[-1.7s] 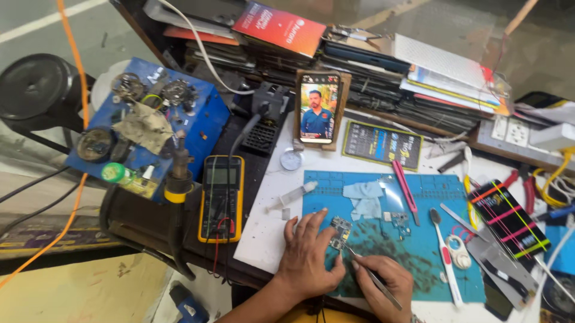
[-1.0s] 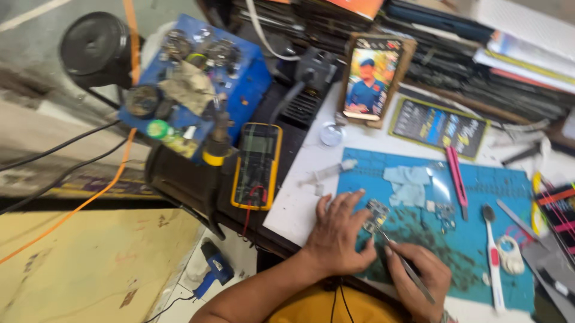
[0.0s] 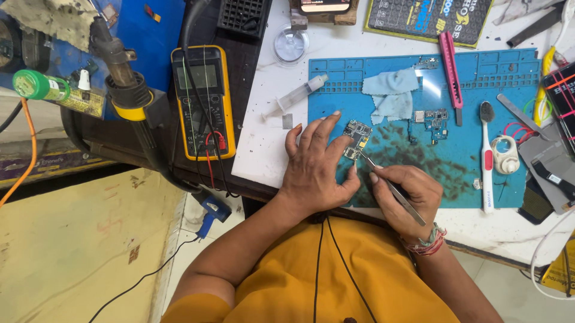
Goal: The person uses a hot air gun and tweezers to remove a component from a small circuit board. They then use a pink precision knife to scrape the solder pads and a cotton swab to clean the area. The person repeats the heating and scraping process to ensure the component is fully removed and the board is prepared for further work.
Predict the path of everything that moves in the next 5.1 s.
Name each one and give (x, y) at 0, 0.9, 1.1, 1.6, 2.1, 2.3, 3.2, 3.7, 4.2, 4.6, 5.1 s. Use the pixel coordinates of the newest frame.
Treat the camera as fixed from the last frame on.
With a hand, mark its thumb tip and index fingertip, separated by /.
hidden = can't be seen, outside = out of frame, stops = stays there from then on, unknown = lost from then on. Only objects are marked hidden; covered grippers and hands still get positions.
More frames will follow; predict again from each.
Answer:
black and yellow hot air gun: (132, 106) (132, 106) (132, 106) (127, 104) (128, 102) (129, 101) (124, 99) (93, 80) (201, 183) (333, 161) (338, 155)
left hand: (353, 171)/(347, 140) (353, 170)/(348, 138) (347, 167)/(346, 139) (120, 152)/(162, 136) (123, 142)/(156, 135) (123, 141)/(160, 135) (118, 150)/(148, 133) (92, 161)/(128, 153) (72, 217)/(120, 198) (292, 156)/(280, 169) (303, 153)/(290, 171)
right hand: (377, 176)/(379, 169) (380, 175)/(382, 168) (384, 171)/(388, 166) (379, 171)/(383, 164) (377, 171)/(382, 165) (377, 171)/(383, 165) (375, 171)/(381, 164) (377, 171)/(383, 164) (383, 169)/(390, 159) (382, 170)/(387, 163) (374, 173)/(380, 165)

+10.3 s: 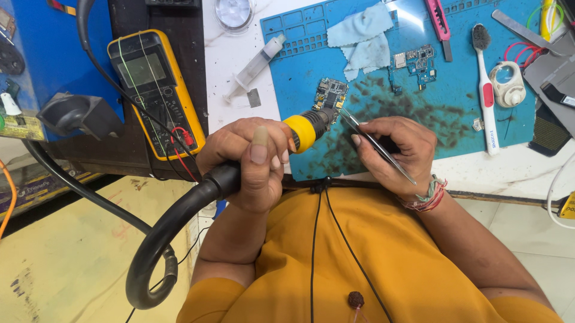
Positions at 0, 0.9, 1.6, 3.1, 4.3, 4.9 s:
metal tweezers: (378, 146) (379, 147) (379, 147) (381, 142) outside (415, 79)
black and yellow hot air gun: (300, 132) (302, 132) (302, 133) (47, 82) (62, 113) (62, 113)
left hand: (260, 144)/(253, 161) (261, 141)/(254, 161) (260, 144)/(254, 162) (51, 159)/(60, 129) (302, 153)/(296, 162) (341, 138)/(331, 131)
right hand: (360, 137)/(366, 128) (360, 137)/(366, 128) (360, 137)/(366, 128) (361, 132)/(368, 125) (291, 6)/outside (368, 95)/(400, 60)

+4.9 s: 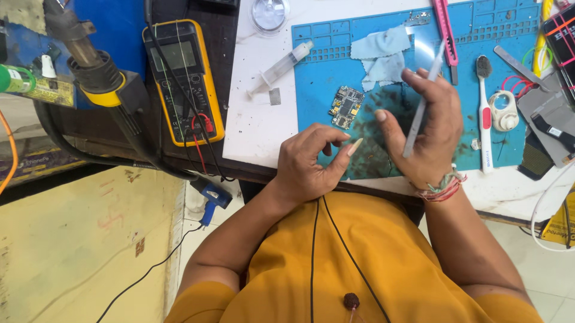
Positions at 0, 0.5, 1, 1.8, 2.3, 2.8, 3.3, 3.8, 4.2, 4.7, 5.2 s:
metal tweezers: (424, 99) (339, 46) (347, 26) (408, 136) (389, 155) stops
left hand: (353, 146)/(344, 138) (344, 145)/(337, 140) (342, 143)/(335, 138) (346, 144)/(331, 109) (345, 142)/(335, 120) (345, 141)/(337, 123) (344, 140)/(337, 122) (345, 143)/(336, 121) (341, 141)/(339, 114) (341, 141)/(335, 122) (342, 141)/(335, 122)
right hand: (380, 110)/(412, 81) (320, 54)/(325, 13) (328, 26)/(348, 3) (404, 143)/(408, 109) (372, 143)/(378, 137) (371, 144)/(375, 139) stops

